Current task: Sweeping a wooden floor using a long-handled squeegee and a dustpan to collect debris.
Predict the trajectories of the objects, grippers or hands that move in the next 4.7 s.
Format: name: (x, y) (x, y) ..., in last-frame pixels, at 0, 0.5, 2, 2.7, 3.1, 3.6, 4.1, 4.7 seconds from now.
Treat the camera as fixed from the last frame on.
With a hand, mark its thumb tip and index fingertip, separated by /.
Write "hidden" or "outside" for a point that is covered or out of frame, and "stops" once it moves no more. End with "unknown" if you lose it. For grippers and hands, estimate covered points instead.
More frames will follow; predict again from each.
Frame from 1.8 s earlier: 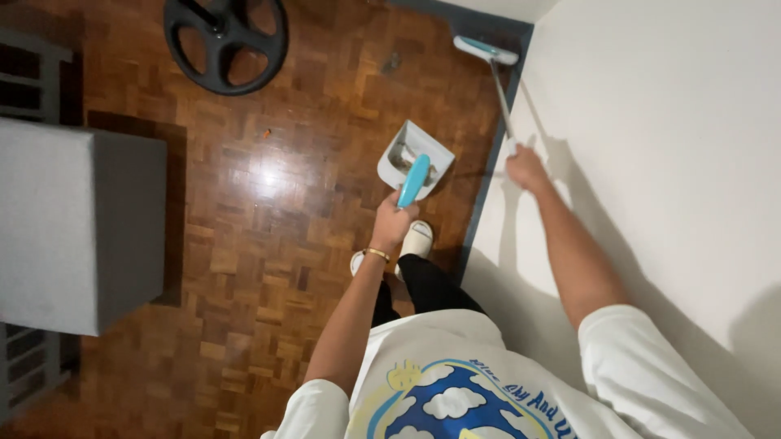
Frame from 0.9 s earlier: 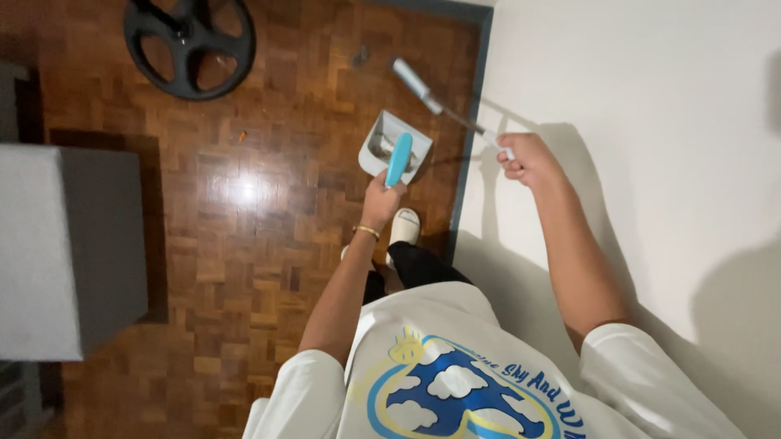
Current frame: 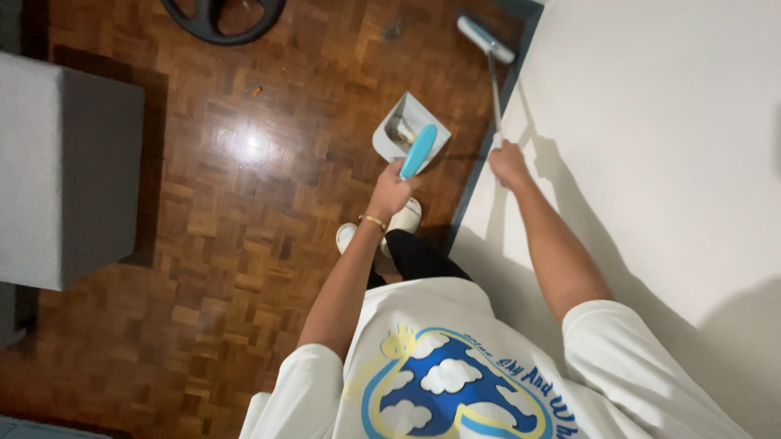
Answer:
gray dustpan with turquoise handle: (411, 137) (394, 160) (332, 208) (336, 210) (323, 225) (320, 235) (320, 235) (308, 249)
long-handled white and turquoise squeegee broom: (488, 44) (435, 115) (400, 156) (359, 187) (417, 145) (404, 136) (346, 195) (332, 226)
left hand: (421, 179)/(418, 164) (403, 198)/(400, 183) (341, 242)/(342, 227) (335, 244)/(332, 228) (329, 263)/(322, 242) (324, 268)/(322, 259) (319, 260)/(318, 251) (323, 270)/(321, 257)
right hand: (491, 155)/(497, 147) (462, 204)/(469, 197) (413, 229)/(421, 221) (456, 238)/(457, 238) (474, 182)/(478, 183) (426, 194)/(430, 187) (399, 267)/(400, 252) (423, 265)/(423, 258)

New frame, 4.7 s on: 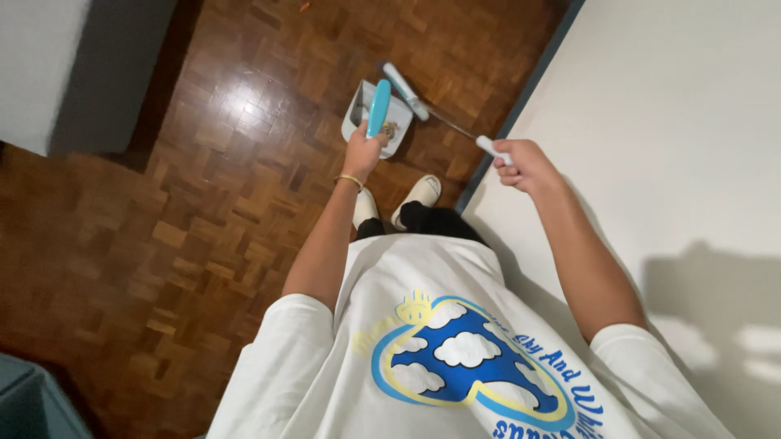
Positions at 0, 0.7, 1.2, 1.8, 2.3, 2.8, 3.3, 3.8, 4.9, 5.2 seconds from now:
gray dustpan with turquoise handle: (377, 117) (447, 50) (463, 15) (460, 23) (430, 55) (373, 108) (370, 116) (373, 121) (317, 189) (307, 191)
long-handled white and turquoise squeegee broom: (409, 95) outside outside outside (458, 36) (449, 45) (485, 31) (443, 51) (364, 132) (386, 117)
left hand: (388, 143)/(386, 132) (448, 76)/(444, 66) (472, 50)/(465, 44) (473, 57)/(465, 50) (442, 84)/(431, 70) (397, 129)/(383, 111) (377, 152)/(364, 134) (374, 165)/(364, 151) (323, 214)/(316, 198) (313, 215)/(307, 200)
right hand: (498, 146)/(493, 145) (585, 66)/(584, 71) (577, 21)/(574, 27) (517, 74)/(516, 72) (530, 85)/(527, 89) (548, 85)/(552, 90) (527, 64)/(528, 67) (461, 127)/(459, 125) (465, 142)/(466, 144) (469, 128)/(474, 130)

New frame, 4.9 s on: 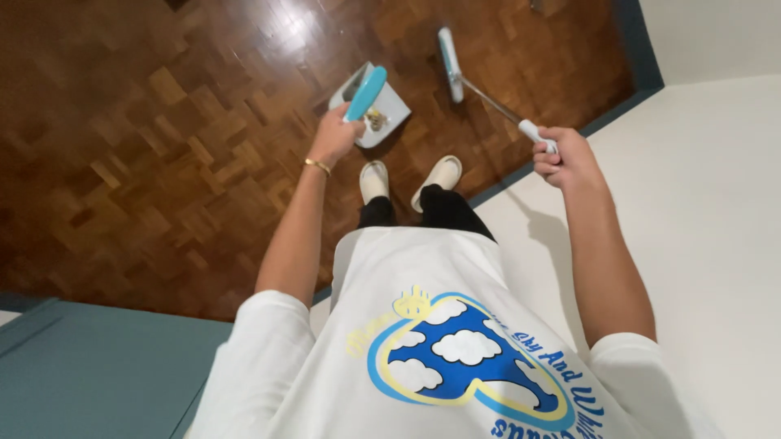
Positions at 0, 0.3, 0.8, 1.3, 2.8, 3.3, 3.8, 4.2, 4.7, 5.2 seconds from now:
gray dustpan with turquoise handle: (370, 105) (361, 100) (370, 94) (367, 95) (310, 122) (307, 131) (313, 121) (293, 132) (286, 134) (286, 139)
long-handled white and turquoise squeegee broom: (453, 71) (481, 68) (468, 64) (387, 84) (365, 63) (322, 108) (396, 63) (428, 51) (369, 76) (312, 122)
left hand: (363, 132)/(363, 114) (353, 126)/(355, 110) (354, 126)/(357, 116) (350, 117)/(357, 111) (293, 164)/(292, 153) (294, 164)/(292, 152) (289, 149)/(287, 141) (275, 169)/(273, 165) (267, 179)/(267, 175) (270, 171)/(266, 169)
right hand: (541, 131)/(539, 134) (551, 120)/(553, 126) (480, 113)/(482, 117) (427, 151)/(425, 156) (398, 140)/(400, 142) (406, 147)/(408, 147) (486, 104)/(489, 110) (469, 87)/(471, 88) (397, 143)/(398, 146) (374, 177)/(375, 177)

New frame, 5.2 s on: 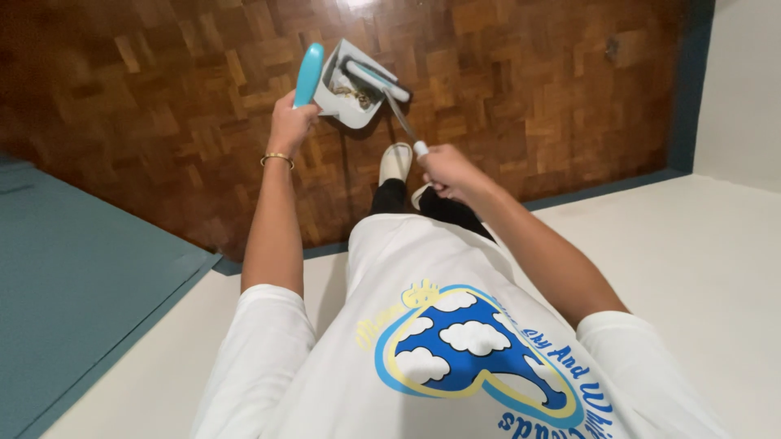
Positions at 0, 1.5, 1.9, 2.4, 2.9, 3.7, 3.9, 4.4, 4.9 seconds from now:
gray dustpan with turquoise handle: (348, 90) (536, 34) (535, 31) (520, 28) (503, 21) outside outside (477, 14) (474, 29)
long-handled white and turquoise squeegee broom: (381, 83) (639, 63) (607, 25) (544, 44) (551, 26) outside outside (513, 7) (510, 34)
left hand: (320, 116)/(317, 112) (513, 52)/(517, 46) (508, 51)/(514, 35) (513, 50)/(517, 44) (478, 30)/(488, 20) (466, 33)/(472, 28) (464, 37)/(466, 28) (460, 40)/(463, 28) (461, 48)/(465, 34)
right hand: (421, 160)/(419, 160) (652, 109)/(648, 104) (574, 112)/(566, 114) (549, 147)/(534, 144) (641, 117)/(631, 118) (627, 2)/(613, 5) (585, 38)/(577, 41) (526, 117)/(519, 119) (589, 119)/(578, 122)

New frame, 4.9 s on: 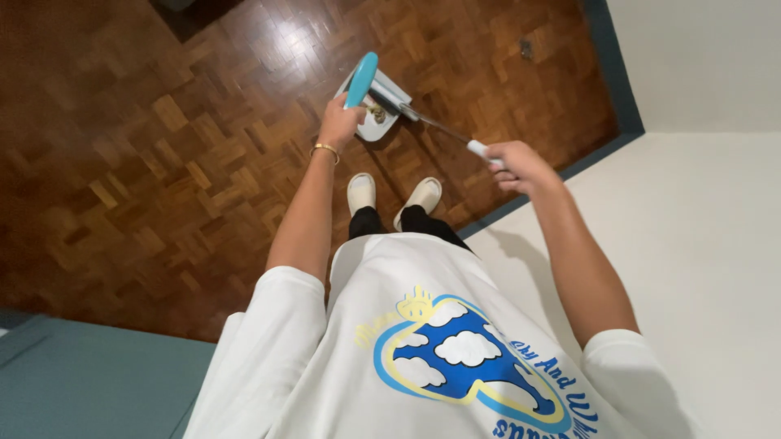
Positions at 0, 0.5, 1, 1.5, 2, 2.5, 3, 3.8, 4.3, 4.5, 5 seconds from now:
gray dustpan with turquoise handle: (370, 102) (382, 105) (365, 108) (360, 108) (353, 111) (326, 121) (324, 123) (324, 126) (319, 133) (316, 134) (307, 137)
long-handled white and turquoise squeegee broom: (395, 102) (464, 94) (479, 107) (408, 100) (383, 104) (411, 75) (400, 86) (359, 114) (432, 96) (429, 102) (331, 124)
left hand: (364, 121)/(364, 108) (369, 127)/(371, 111) (347, 127)/(350, 115) (343, 128)/(345, 117) (337, 132)/(339, 117) (299, 144)/(307, 123) (314, 159)/(316, 150) (306, 158)/(307, 149) (286, 173)/(290, 159) stops
right hand: (488, 150)/(482, 154) (539, 158)/(535, 162) (504, 137)/(503, 141) (417, 177)/(417, 179) (459, 153)/(460, 160) (488, 118)/(484, 118) (425, 143)/(426, 148) (454, 159)/(454, 164) (467, 142)/(468, 146) (432, 147)/(433, 150) (355, 196)/(355, 196)

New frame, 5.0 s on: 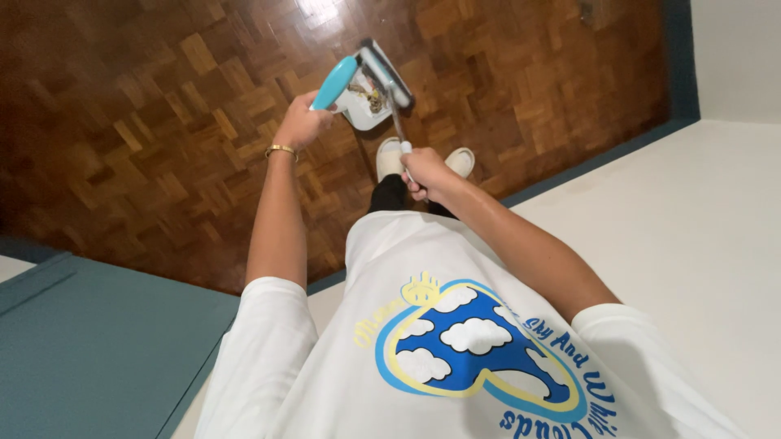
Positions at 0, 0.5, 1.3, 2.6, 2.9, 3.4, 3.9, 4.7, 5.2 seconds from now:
gray dustpan with turquoise handle: (360, 90) (377, 82) (556, 32) (634, 23) (624, 25) (615, 13) (629, 13) (646, 18) (685, 5)
long-handled white and turquoise squeegee broom: (387, 78) (416, 77) (657, 65) (705, 13) (713, 8) outside outside outside outside
left hand: (330, 127)/(335, 111) (343, 115)/(350, 99) (512, 58)/(517, 48) (602, 50)/(603, 40) (602, 53)/(600, 46) (602, 56)/(594, 39) (588, 63)/(583, 47) (606, 66)/(603, 47) (640, 57)/(643, 41)
right hand: (404, 159)/(403, 160) (527, 133)/(528, 139) (689, 144)/(688, 153) (650, 99)/(638, 100) (730, 89)/(718, 97) (766, 56)/(752, 62) (708, 42)/(694, 45) (780, 55)/(765, 60) (779, 24)/(764, 27)

